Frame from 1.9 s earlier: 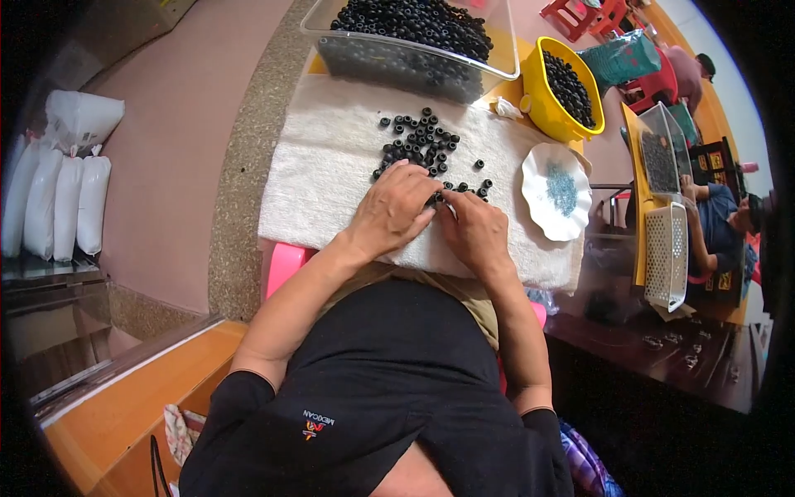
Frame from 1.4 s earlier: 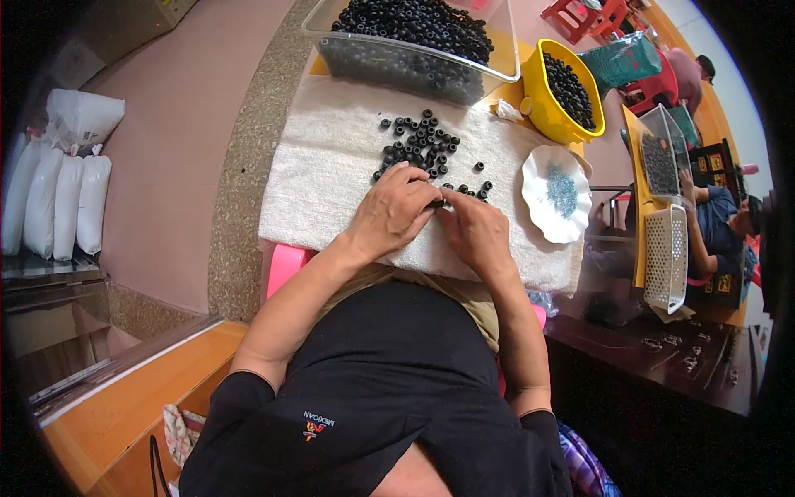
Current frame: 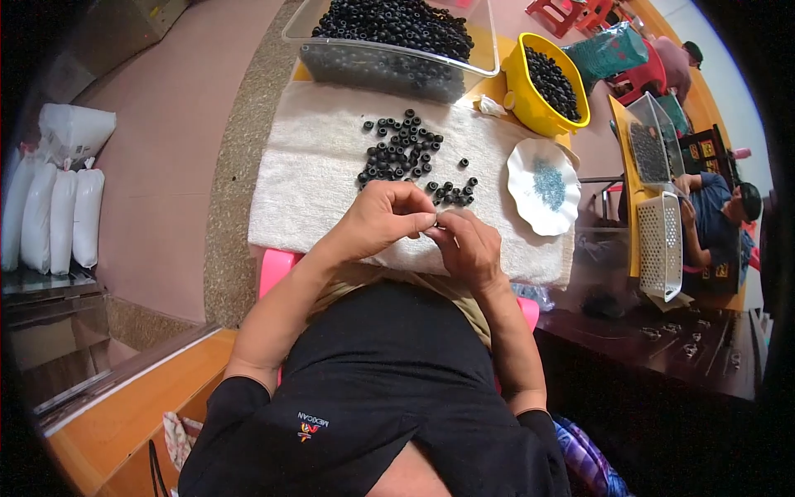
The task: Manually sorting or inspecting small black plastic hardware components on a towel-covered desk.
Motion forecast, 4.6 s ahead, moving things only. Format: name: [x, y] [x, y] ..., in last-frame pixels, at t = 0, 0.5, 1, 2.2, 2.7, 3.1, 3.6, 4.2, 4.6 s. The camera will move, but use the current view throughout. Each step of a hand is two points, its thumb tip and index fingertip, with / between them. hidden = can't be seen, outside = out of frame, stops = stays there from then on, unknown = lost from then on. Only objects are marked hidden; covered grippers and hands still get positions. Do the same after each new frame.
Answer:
black round plastic cap: [435, 222] [441, 225] [432, 203] [436, 216] [437, 214] [432, 217] [432, 217] [442, 217] [448, 229]
left hand: [433, 218]/[432, 214] [439, 223]/[435, 219] [430, 207]/[427, 201] [432, 220]/[433, 213] [433, 218]/[434, 211] [429, 221]/[428, 213] [429, 219]/[430, 213] [435, 219]/[438, 212] [443, 230]/[445, 223]
right hand: [430, 228]/[441, 219] [443, 230]/[446, 221] [465, 224]/[462, 213] [548, 212]/[551, 206] [533, 194]/[530, 192] [526, 196]/[531, 198] [530, 203]/[529, 201] [483, 223]/[478, 221] [457, 228]/[452, 227]

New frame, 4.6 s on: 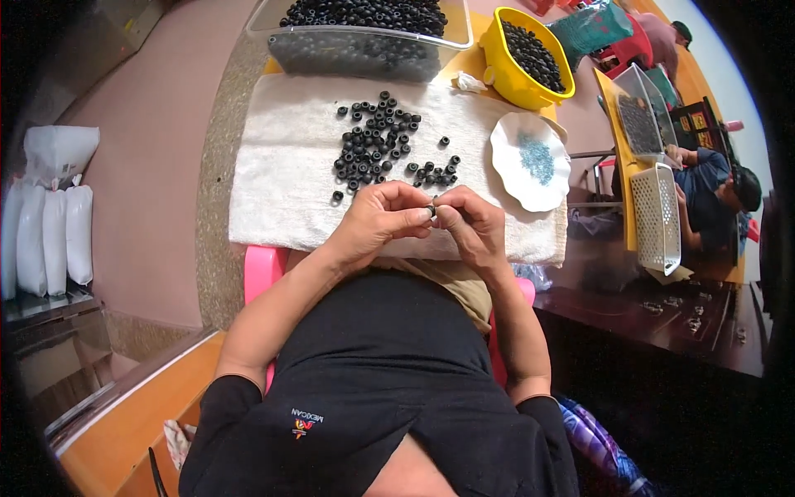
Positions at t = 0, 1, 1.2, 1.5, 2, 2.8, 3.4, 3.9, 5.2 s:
black round plastic cap: [431, 210] [435, 217] [436, 217] [432, 210] [415, 188] [421, 196] [435, 218] stops
left hand: [425, 212]/[428, 204] [427, 213]/[431, 207] [428, 215]/[432, 211] [423, 208]/[426, 204] [407, 186]/[406, 181] [414, 196]/[416, 191] [429, 219]/[438, 210] [431, 225]/[442, 214] unknown
right hand: [441, 209]/[436, 208] [441, 211]/[437, 212] [441, 213]/[438, 214] [434, 219]/[434, 203] [443, 208]/[444, 196] [448, 204]/[443, 194] [439, 208]/[441, 200] stops

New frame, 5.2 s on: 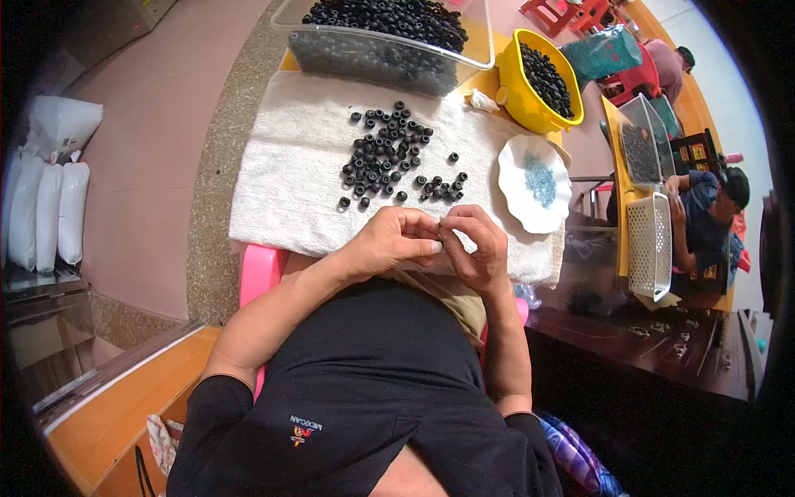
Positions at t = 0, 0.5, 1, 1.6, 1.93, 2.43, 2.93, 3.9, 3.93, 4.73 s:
black round plastic cap: [440, 236] [443, 230] [441, 233] [437, 229] [438, 234] [439, 232] [435, 222] stops
right hand: [445, 229]/[448, 221] [452, 231]/[450, 224] [448, 236]/[444, 230] [443, 232]/[439, 227] [444, 236]/[439, 233] [445, 231]/[440, 227] [446, 228]/[448, 217] [429, 227]/[444, 209] [428, 226]/[445, 207] [437, 228]/[457, 205]

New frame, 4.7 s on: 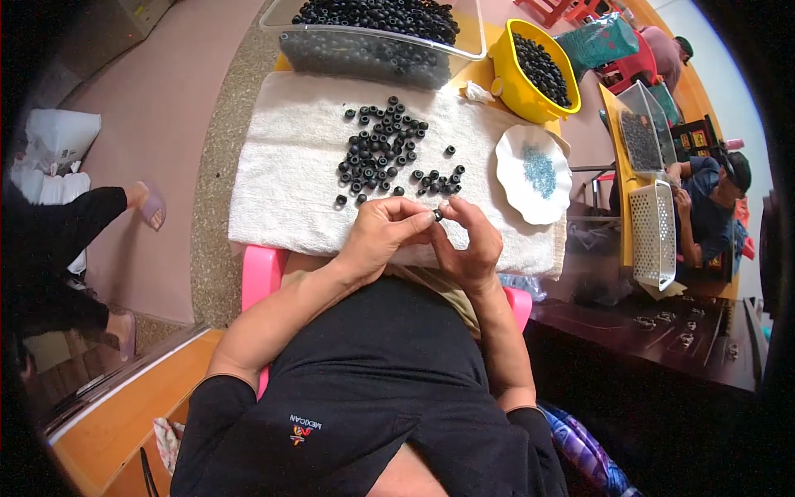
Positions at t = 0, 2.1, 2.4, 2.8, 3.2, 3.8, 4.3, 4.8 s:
right hand: [435, 222]/[454, 198] [429, 182]/[429, 173] [419, 184]/[421, 173] [445, 190]/[441, 174] [430, 221]/[435, 209] [430, 222]/[436, 215] [439, 228]/[440, 221] [437, 228]/[440, 222]

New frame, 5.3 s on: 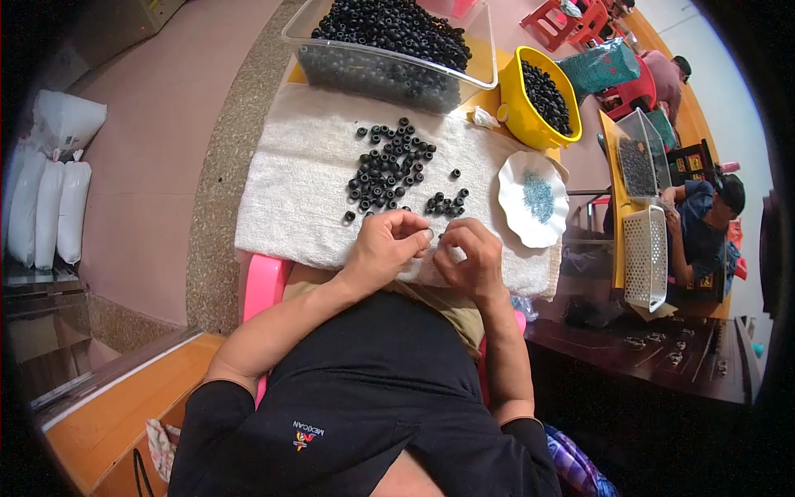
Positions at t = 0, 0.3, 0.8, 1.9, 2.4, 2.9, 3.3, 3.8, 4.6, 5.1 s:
black round plastic cap: [431, 235] [430, 227] [434, 236] [435, 240] [435, 241] [435, 241] [435, 242] [435, 241] [438, 243] [442, 249]
right hand: [443, 246]/[448, 241] [453, 233]/[455, 220] [435, 247]/[438, 230] [546, 221]/[549, 213] [530, 219]/[531, 213] [530, 218]/[528, 213] [533, 221]/[533, 215] [539, 211]/[535, 204] [500, 231]/[491, 235] [449, 244]/[442, 248]

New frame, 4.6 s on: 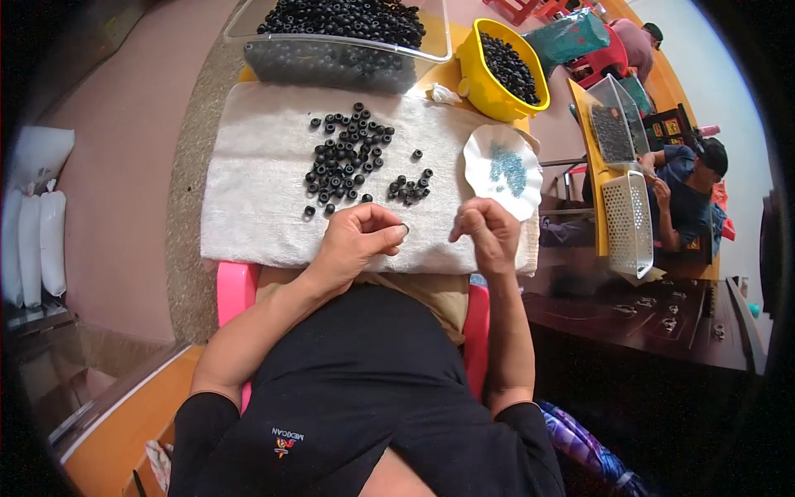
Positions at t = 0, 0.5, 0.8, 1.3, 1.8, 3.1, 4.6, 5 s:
black round plastic cap: [405, 229] [409, 235] [410, 237] [402, 223] [395, 214] [403, 226] [409, 236] [402, 226]
left hand: [400, 231]/[398, 226] [406, 238]/[407, 232] [407, 240]/[407, 232] [397, 223]/[394, 221] [388, 214]/[382, 211] [399, 232]/[404, 220] [405, 239]/[401, 232] [399, 232]/[395, 226]
right hand: [469, 209]/[460, 215] [415, 229]/[409, 233] [415, 231]/[410, 235] [418, 229]/[417, 212] [411, 207]/[415, 199] [409, 224]/[406, 217] [415, 242]/[413, 234] [409, 229]/[406, 221]

